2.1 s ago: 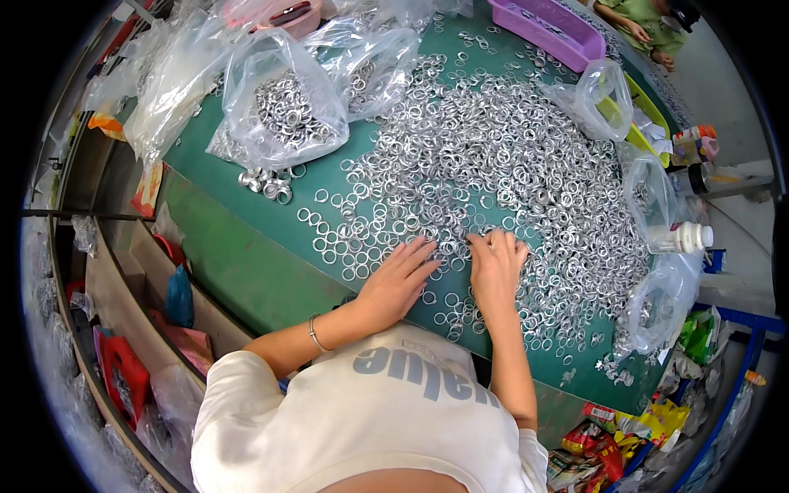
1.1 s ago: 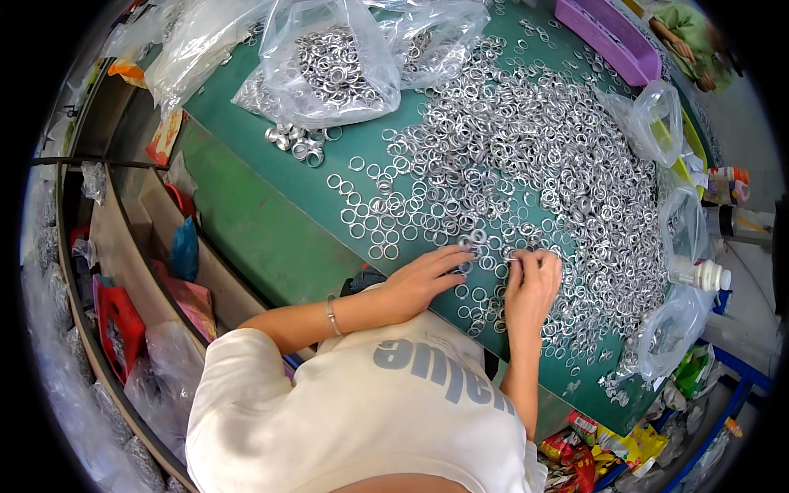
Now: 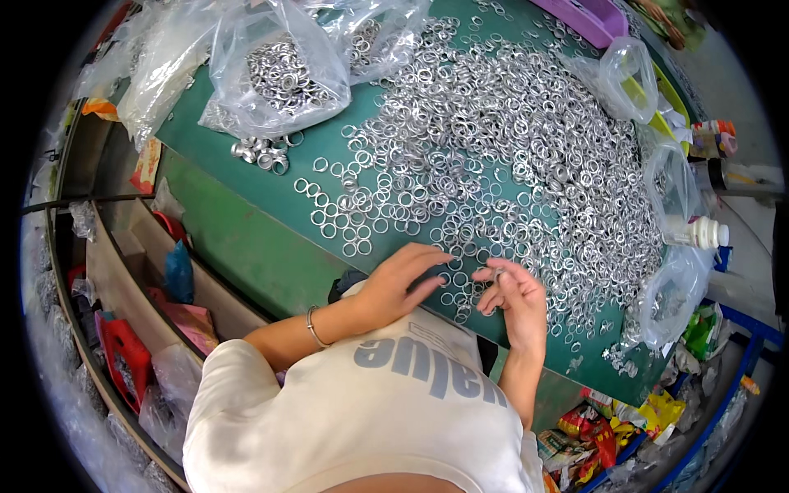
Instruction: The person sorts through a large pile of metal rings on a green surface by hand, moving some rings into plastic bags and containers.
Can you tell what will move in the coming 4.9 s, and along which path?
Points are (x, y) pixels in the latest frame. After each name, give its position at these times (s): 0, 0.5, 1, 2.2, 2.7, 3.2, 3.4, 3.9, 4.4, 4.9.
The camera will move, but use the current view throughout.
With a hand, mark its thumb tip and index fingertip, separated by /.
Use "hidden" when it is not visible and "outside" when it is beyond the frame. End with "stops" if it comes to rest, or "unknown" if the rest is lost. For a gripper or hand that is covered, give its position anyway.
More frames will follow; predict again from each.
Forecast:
silver metal ring: (497, 276) (459, 274) (471, 264) hidden hidden hidden hidden hidden hidden hidden
left hand: (436, 285)/(450, 261) (455, 288)/(455, 273) (463, 277)/(469, 259) (457, 264)/(463, 253) (450, 276)/(468, 268) (490, 246)/(514, 228) (470, 235)/(487, 227) (458, 255)/(470, 244) (444, 212)/(448, 203) (461, 251)/(475, 231)
right hand: (502, 273)/(487, 259) (463, 276)/(465, 270) (475, 266)/(474, 255) (654, 321)/(659, 315) (518, 286)/(526, 269) (526, 263)/(532, 257) (562, 281)/(563, 278) (558, 292)/(565, 285) (541, 290)/(548, 286) (572, 298)/(574, 290)

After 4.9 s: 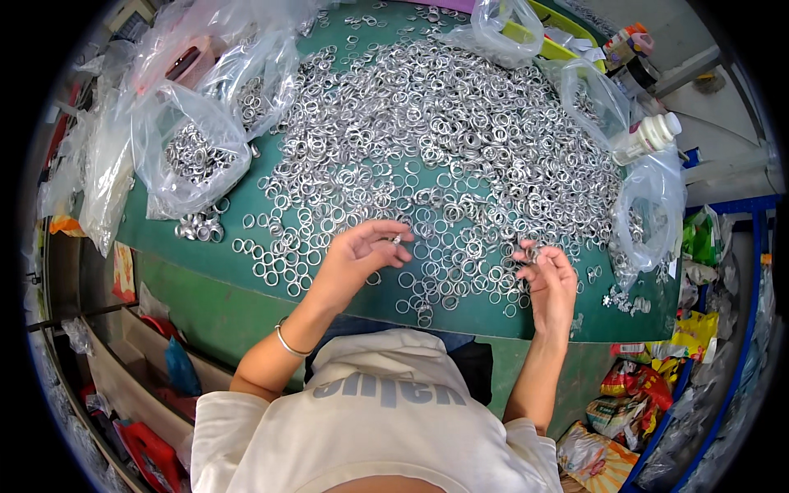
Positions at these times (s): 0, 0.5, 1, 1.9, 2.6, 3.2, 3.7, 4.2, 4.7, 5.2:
silver metal ring: (533, 254) (528, 244) (506, 245) hidden hidden hidden hidden hidden hidden hidden
left hand: (396, 252)/(404, 229) (441, 327)/(451, 305) (407, 261)/(418, 237) (342, 257)/(357, 241) (322, 289)/(305, 260) (288, 259)/(261, 238) (281, 265)/(266, 244) (277, 263)/(266, 248) (318, 234)/(307, 206) (324, 225)/(315, 203)
right hand: (538, 256)/(536, 247) (537, 245)/(527, 226) (502, 254)/(501, 225) (479, 251)/(482, 234) (383, 269)/(374, 246) (432, 218)/(428, 207) (339, 257)/(334, 248) (325, 247)/(329, 242) (342, 191)/(339, 174) (385, 210)/(385, 208)

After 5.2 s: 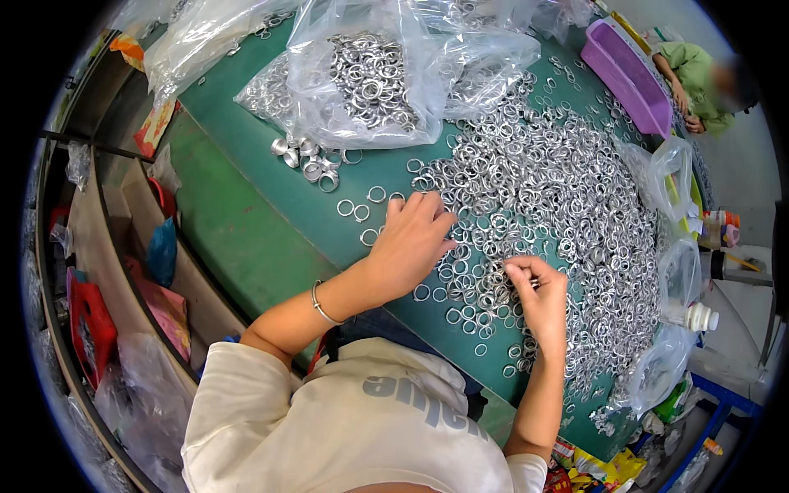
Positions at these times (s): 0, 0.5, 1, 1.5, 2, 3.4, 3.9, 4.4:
left hand: (447, 245)/(455, 222) (438, 267)/(442, 249) (444, 257)/(454, 246) (444, 231)/(460, 206) (443, 250)/(458, 233) (461, 268)/(483, 260) (495, 306)/(519, 307) (508, 342)/(532, 328)
right hand: (508, 268)/(508, 265) (483, 263)/(486, 248) (511, 251)/(521, 240) (487, 248)/(496, 230) (496, 248)/(501, 233) (519, 296)/(511, 289) (526, 315)/(521, 295) (533, 322)/(524, 304)

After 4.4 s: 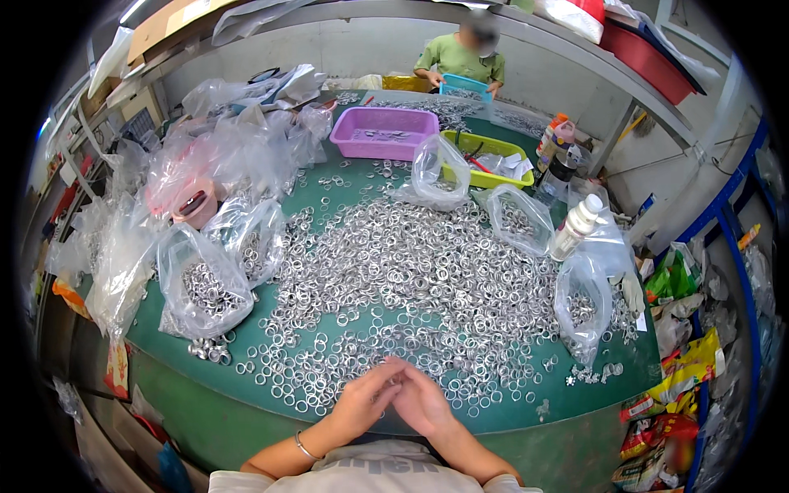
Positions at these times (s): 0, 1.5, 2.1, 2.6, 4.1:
small bunch of metal rings: hidden (453, 348) (465, 369) (409, 385) (455, 394)
left hand: (396, 393)/(401, 371) (443, 367)/(454, 337) (440, 391)/(445, 356) (402, 356)/(436, 357) (411, 394)/(428, 387)
right hand: (406, 366)/(388, 360) (467, 354)/(445, 334) (489, 366)/(464, 348) (430, 389)/(426, 383) (467, 375)/(452, 368)

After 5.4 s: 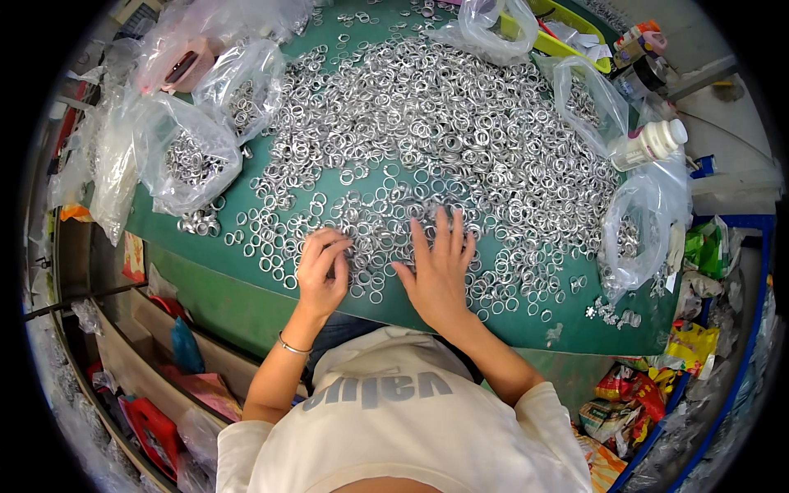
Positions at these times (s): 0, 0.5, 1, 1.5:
silver metal ring: hidden hidden (475, 231) (485, 254)
left hand: (338, 252)/(348, 244) (356, 270)/(366, 260) (386, 266)/(399, 251) (377, 228)/(392, 216)
right hand: (397, 266)/(415, 223) (412, 273)/(410, 258) (470, 241)/(472, 241) (468, 255)/(470, 240)

